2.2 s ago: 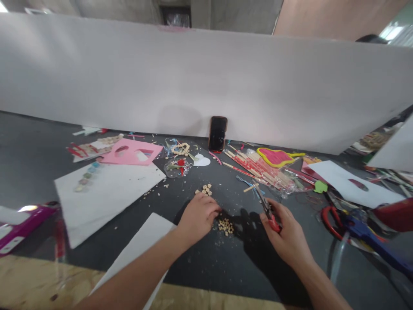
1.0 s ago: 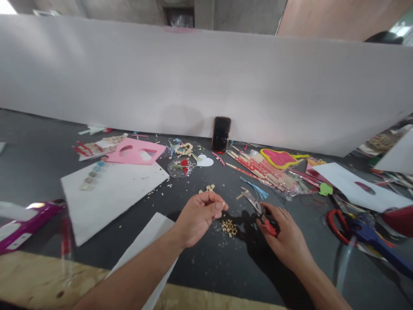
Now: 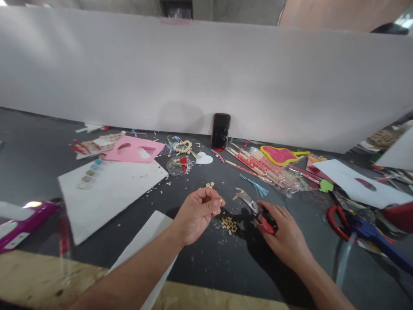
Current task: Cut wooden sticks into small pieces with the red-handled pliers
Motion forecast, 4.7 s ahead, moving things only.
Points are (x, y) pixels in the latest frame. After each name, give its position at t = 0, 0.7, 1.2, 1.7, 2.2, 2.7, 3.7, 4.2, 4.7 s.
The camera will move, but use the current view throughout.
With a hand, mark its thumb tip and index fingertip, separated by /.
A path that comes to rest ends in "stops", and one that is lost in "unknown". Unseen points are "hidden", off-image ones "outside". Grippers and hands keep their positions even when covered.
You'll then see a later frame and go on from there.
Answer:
red-handled pliers: (261, 215) (259, 218) (249, 227) stops
short wooden stick: (237, 196) (235, 199) (226, 206) stops
left hand: (222, 201)/(217, 200) (222, 211)/(226, 212) (228, 208)/(228, 211) (229, 209)/(228, 215) (228, 210)/(229, 210) (227, 211)/(230, 216) (227, 210)/(229, 216) (229, 208)/(230, 215) (226, 211)/(229, 215)
right hand: (262, 222)/(258, 204) (263, 226)/(256, 205) (256, 232)/(247, 209) (255, 235)/(247, 213) (256, 231)/(247, 211) (255, 234)/(245, 210) (258, 234)/(246, 210) (259, 235)/(248, 217) (257, 234)/(246, 211)

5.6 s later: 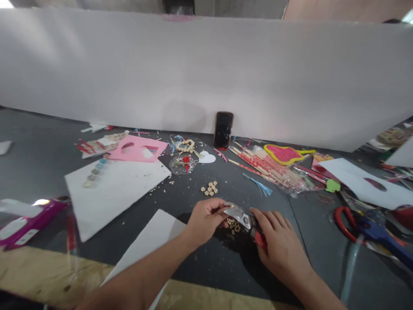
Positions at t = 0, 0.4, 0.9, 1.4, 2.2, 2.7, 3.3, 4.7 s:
red-handled pliers: (251, 226) (253, 228) (251, 226) (252, 227) (252, 230) (250, 226) (252, 229) (251, 234)
right hand: (261, 234)/(250, 211) (263, 238)/(252, 220) (261, 235)/(250, 213) (261, 237)/(252, 219) (263, 240)/(252, 225) (260, 234)/(249, 213) (262, 237)/(252, 222) (262, 241)/(252, 227)

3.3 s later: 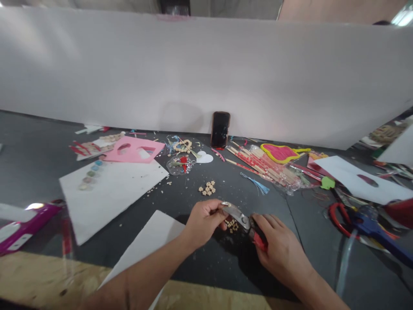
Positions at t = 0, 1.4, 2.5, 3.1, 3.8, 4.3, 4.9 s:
red-handled pliers: (249, 226) (248, 232) (269, 200) (271, 204) (273, 209) stops
short wooden stick: (225, 204) (218, 209) hidden hidden hidden hidden hidden
left hand: (229, 208)/(230, 218) (226, 207)/(229, 213) (206, 184)/(211, 187) (195, 175)/(202, 179) (199, 179)/(205, 182) (202, 181)/(208, 185) (205, 184)/(211, 185)
right hand: (259, 234)/(249, 220) (259, 238)/(249, 225) (276, 203)/(274, 198) (237, 169)/(240, 163) (234, 215)/(229, 215) (233, 213)/(227, 213) (296, 221)/(289, 216)

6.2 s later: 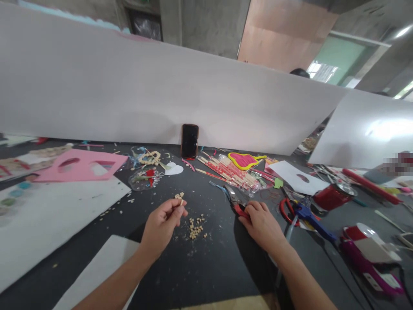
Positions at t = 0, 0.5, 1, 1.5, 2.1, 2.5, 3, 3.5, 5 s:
red-handled pliers: (236, 205) (241, 200) (222, 216) (217, 222) (216, 223) (215, 224) (216, 224) (217, 227) (216, 228)
short wooden stick: (183, 202) (186, 205) (186, 204) (185, 203) (186, 203) (186, 203) (187, 203) (189, 206) (190, 208)
left hand: (183, 205)/(185, 203) (187, 207)/(190, 206) (188, 206)/(191, 208) (187, 204)/(189, 210) (187, 206)/(188, 213) (187, 205)/(188, 212) (187, 206)/(188, 212) (189, 209)/(190, 217) (191, 211)/(190, 220)
right hand: (242, 216)/(245, 217) (243, 207)/(239, 206) (227, 231)/(222, 223) (222, 233)/(219, 231) (222, 233)/(217, 227) (222, 232)/(217, 226) (223, 229)/(220, 213) (222, 231)/(218, 216) (228, 234)/(219, 218)

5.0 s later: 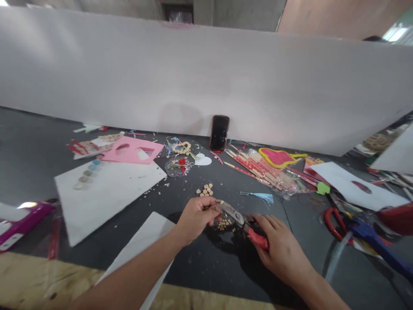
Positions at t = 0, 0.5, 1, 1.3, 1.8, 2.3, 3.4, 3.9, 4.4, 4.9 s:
left hand: (224, 206)/(221, 214) (225, 206)/(223, 207) (224, 208)/(223, 213) (223, 208)/(221, 214) (224, 205)/(224, 206) (223, 208)/(224, 213) (222, 206)/(224, 208) (222, 207)/(223, 212) (225, 206)/(225, 205) (222, 208)/(223, 210)

